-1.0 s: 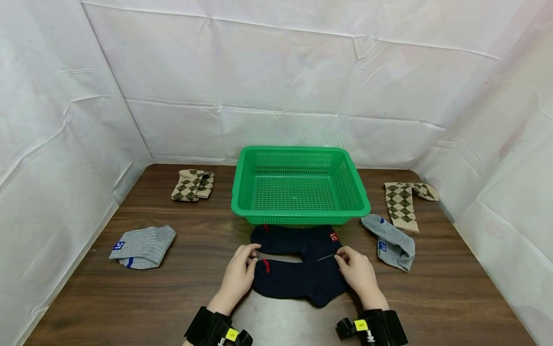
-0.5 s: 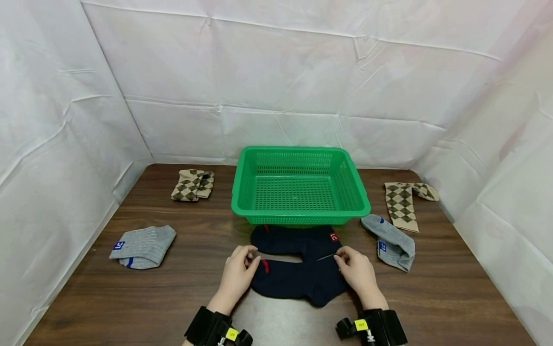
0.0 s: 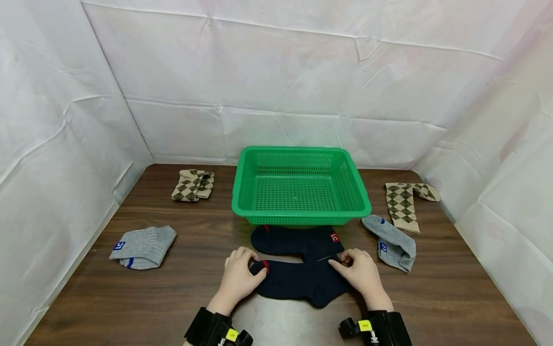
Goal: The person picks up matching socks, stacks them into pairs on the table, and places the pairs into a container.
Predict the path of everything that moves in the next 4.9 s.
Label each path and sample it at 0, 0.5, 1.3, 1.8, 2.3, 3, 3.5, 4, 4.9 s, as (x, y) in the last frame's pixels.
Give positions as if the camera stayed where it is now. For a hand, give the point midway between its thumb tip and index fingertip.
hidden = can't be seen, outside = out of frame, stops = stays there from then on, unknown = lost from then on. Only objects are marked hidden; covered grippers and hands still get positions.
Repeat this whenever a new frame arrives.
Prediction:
navy sock with red marks: (301, 281) (301, 282) (301, 282) (301, 276) (301, 262) (302, 249) (302, 241) (300, 240) (298, 242)
left hand: (259, 269) (257, 273) (258, 273) (260, 261) (257, 253) (258, 252) stops
right hand: (336, 265) (336, 272) (335, 276) (341, 273) (339, 257) (350, 239) (343, 246) (337, 244) (330, 248)

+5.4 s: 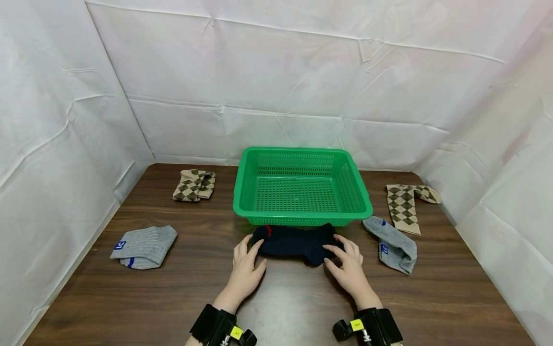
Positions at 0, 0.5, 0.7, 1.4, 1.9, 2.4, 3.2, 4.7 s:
navy sock with red marks: (298, 242) (297, 247) (297, 251) (298, 253) (298, 253) stops
left hand: (263, 252) (262, 256) (261, 258) (254, 252) (251, 247) (248, 249) (253, 249) (253, 248)
right hand: (324, 255) (326, 258) (330, 258) (339, 250) stops

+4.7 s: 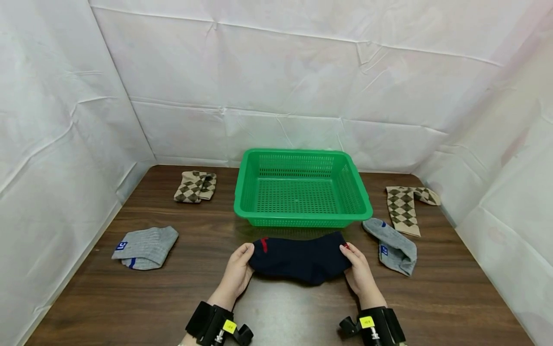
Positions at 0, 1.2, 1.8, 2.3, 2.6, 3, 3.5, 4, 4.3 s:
navy sock with red marks: (299, 259) (301, 261) (299, 261) (297, 259) (296, 259) (296, 255) (296, 219) (302, 187) hidden
left hand: (253, 249) (256, 251) (258, 252) (256, 254) (255, 254) (255, 250) (249, 214) (260, 196) unknown
right hand: (339, 248) (339, 252) (336, 253) (337, 252) (337, 252) (338, 252) (340, 218) (342, 185) unknown

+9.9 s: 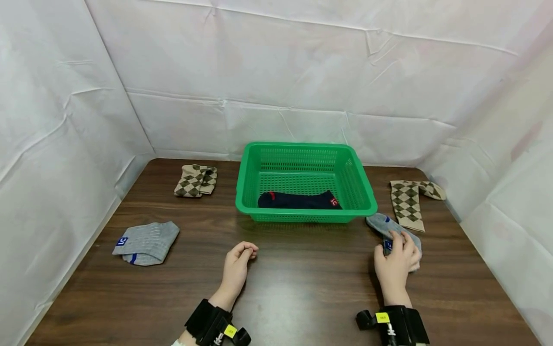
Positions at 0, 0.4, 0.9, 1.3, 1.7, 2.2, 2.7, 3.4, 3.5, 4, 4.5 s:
gray sock with blue marks: (398, 235) (400, 236) (395, 236) (383, 240) (373, 240) (356, 241) (342, 242) (323, 245) (318, 246) (310, 247) (304, 249)
left hand: (253, 250) (253, 250) (253, 251) (253, 251) (253, 251) (253, 250) (253, 251) (253, 251) (253, 251) (255, 251) (271, 261)
right hand: (387, 240) (389, 241) (383, 246) (375, 251) (367, 252) (352, 253) (338, 255) (319, 261) (316, 262) (306, 265) (301, 266)

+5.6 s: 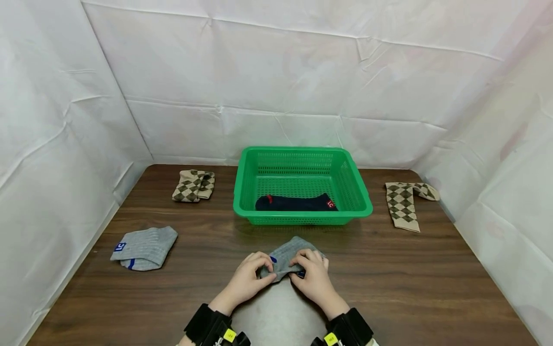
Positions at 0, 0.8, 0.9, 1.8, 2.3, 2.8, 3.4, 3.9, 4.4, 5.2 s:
gray sock with blue marks: (293, 253) (297, 257) (297, 257) (300, 254) (301, 253) (301, 249) (301, 259) stops
left hand: (273, 277) (273, 282) (274, 281) (267, 264) (259, 258) (256, 255) (253, 254) (255, 252) (260, 256) (258, 258)
right hand: (289, 273) (314, 260) (314, 259) (319, 252) (317, 263) (325, 251) (326, 261) (332, 250) (336, 247) (341, 245)

